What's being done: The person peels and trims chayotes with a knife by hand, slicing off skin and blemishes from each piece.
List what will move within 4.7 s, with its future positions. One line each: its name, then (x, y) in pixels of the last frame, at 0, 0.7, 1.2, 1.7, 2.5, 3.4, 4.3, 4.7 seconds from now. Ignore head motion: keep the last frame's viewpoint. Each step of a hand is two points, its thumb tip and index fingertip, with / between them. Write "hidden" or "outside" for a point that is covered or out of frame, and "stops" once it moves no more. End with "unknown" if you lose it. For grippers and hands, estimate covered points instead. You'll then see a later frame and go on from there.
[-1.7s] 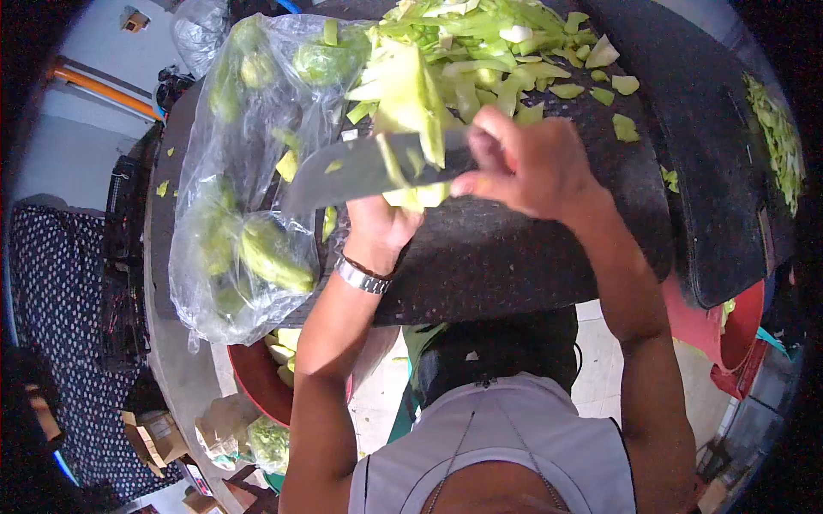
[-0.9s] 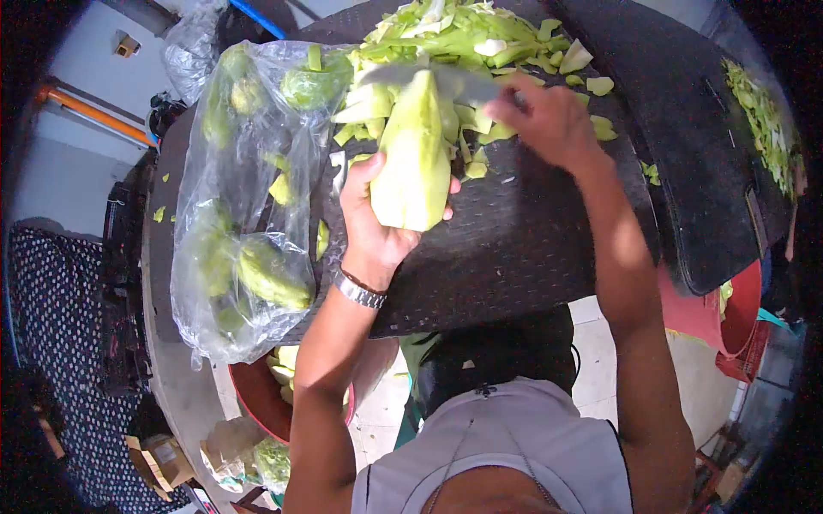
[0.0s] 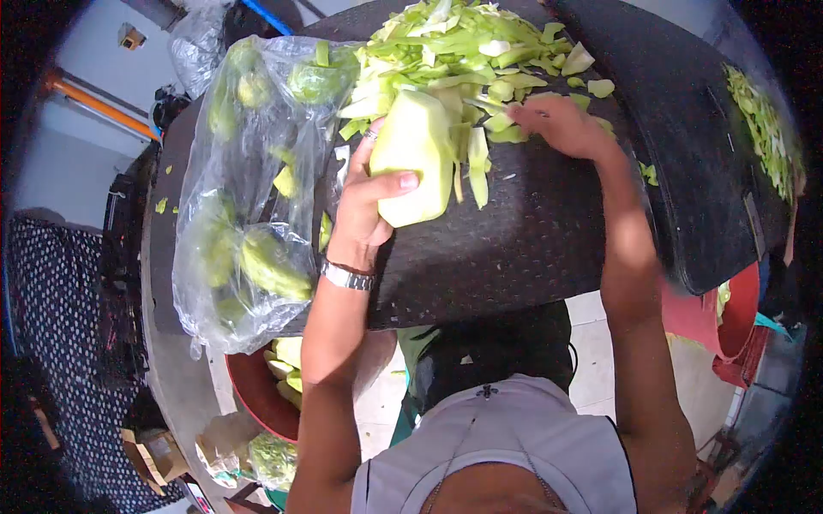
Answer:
red-handled knife: (489, 105) (456, 137) (450, 194) (450, 201) (465, 188) (505, 193) (501, 203) (490, 217)
peeled chayote: (413, 157) (385, 158) (406, 179) (409, 192) (432, 204) (492, 215) (487, 215) (493, 220)
left hand: (410, 174)/(404, 118) (339, 132)/(371, 118) (351, 155)/(389, 137) (359, 163)/(395, 148) (377, 163)/(415, 163) (483, 249)/(502, 181) (493, 251)/(480, 181) (491, 250)/(487, 181)
right hand: (504, 108)/(526, 124) (480, 135)/(451, 183) (478, 227)/(439, 226) (474, 243)/(446, 236) (491, 227)/(471, 263) (524, 213)/(536, 201) (503, 235)/(519, 178) (504, 212)/(530, 180)

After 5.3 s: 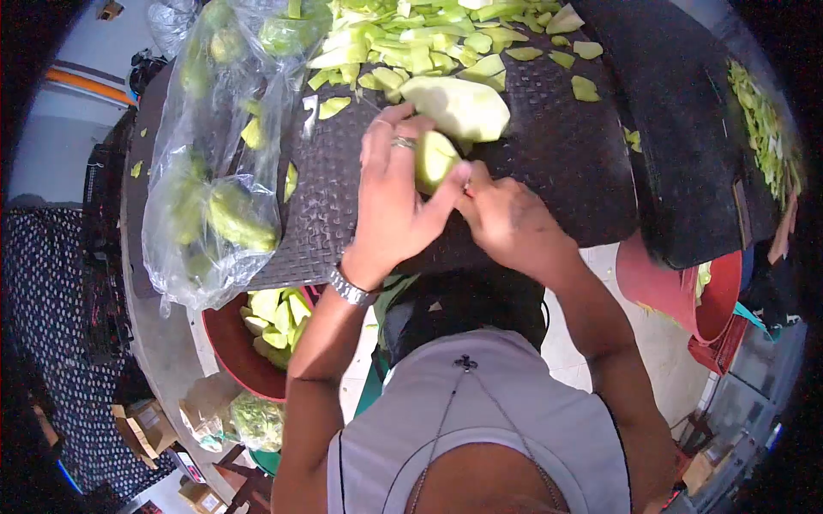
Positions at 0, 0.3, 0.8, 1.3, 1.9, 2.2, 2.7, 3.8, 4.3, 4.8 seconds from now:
red-handled knife: (460, 180) (452, 142) (499, 121) (500, 145) (455, 89) (470, 67) outside (394, 72) (465, 14) outside
peeled chayote: (433, 161) (396, 164) (434, 167) (454, 201) (363, 97) (383, 89) (375, 88) (377, 102) (352, 90) (340, 50)
left hand: (455, 175)/(433, 128) (409, 174)/(358, 136) (440, 159)/(419, 133) (483, 207)/(440, 148) (294, 104)/(357, 59) (301, 89)/(384, 53) (372, 85)/(400, 64) (394, 95)/(377, 56) (371, 82)/(365, 56) (242, 71)/(304, 35)
right hand: (456, 198)/(477, 186) (474, 186)/(490, 174) (488, 159)/(493, 176) (482, 178)/(490, 182) (426, 107)/(435, 118) (439, 78)/(445, 91) (426, 7)/outside (424, 88)/(464, 57) (476, 29)/(516, 33) (457, 7)/(491, 44)

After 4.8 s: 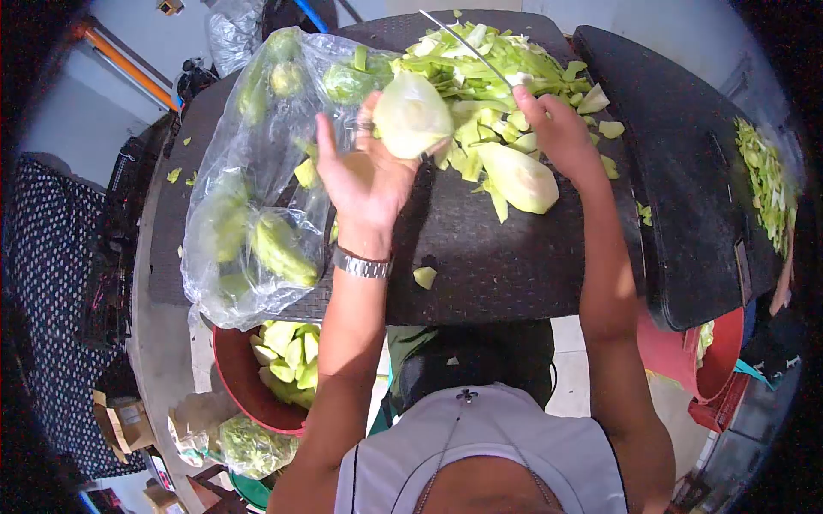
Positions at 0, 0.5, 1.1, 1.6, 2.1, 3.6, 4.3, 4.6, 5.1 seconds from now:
red-handled knife: (499, 75) (494, 73) (507, 202) (509, 218) (502, 212) (438, 209) (455, 173) (461, 169) (433, 162)
peeled chayote: (411, 116) (449, 123) (437, 137) (438, 140) (461, 156) (422, 146) (437, 156) (422, 133) (408, 139)
left hand: (322, 114)/(381, 94) (383, 107)/(440, 90) (397, 111)/(437, 97) (407, 112)/(437, 103) (429, 119)/(474, 115) (363, 132)/(423, 104) (389, 134)/(444, 113) (431, 131)/(434, 109) (363, 125)/(400, 101)
right hand: (513, 93)/(533, 126) (514, 89)/(511, 126) (518, 221)/(514, 214) (516, 242)/(520, 198) (505, 228)/(513, 180) (453, 249)/(493, 242) (471, 210)/(495, 220) (480, 162)/(465, 211) (462, 190)/(473, 200)

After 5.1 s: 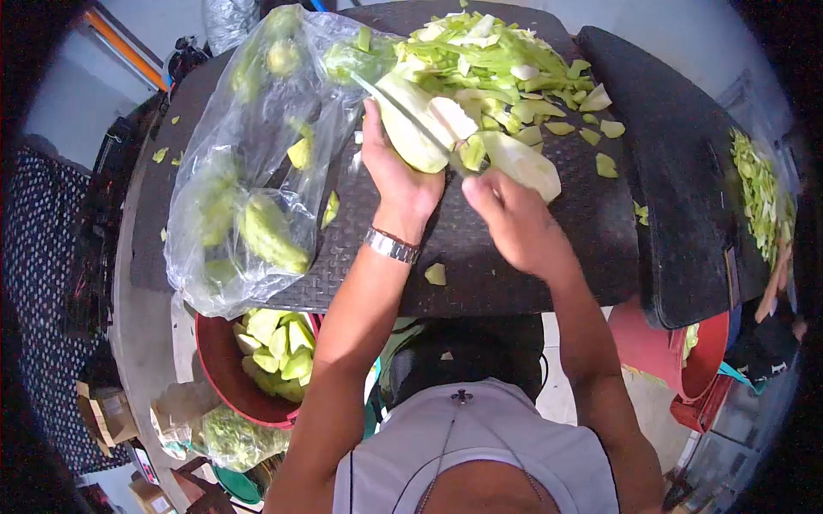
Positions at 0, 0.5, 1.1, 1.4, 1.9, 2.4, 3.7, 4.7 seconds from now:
red-handled knife: (440, 146) (435, 184) (438, 139) (462, 121) (481, 124) (481, 125) (473, 122) (466, 134)
peeled chayote: (414, 122) (414, 122) (440, 133) (439, 110) (413, 107) (407, 107) (413, 113) (412, 117)
left hand: (367, 104)/(407, 83) (362, 109)/(404, 84) (398, 117)/(445, 99) (463, 120)/(457, 104) (386, 90)/(417, 75) (371, 89)/(413, 72) (367, 95)/(414, 78) (382, 93)/(414, 81)
right hand: (471, 177)/(478, 189) (464, 220)/(476, 224) (458, 172)/(476, 142) (487, 123)/(463, 185) (488, 123)/(486, 148) (490, 130)/(488, 148) (484, 131)/(475, 147) (470, 148)/(468, 161)

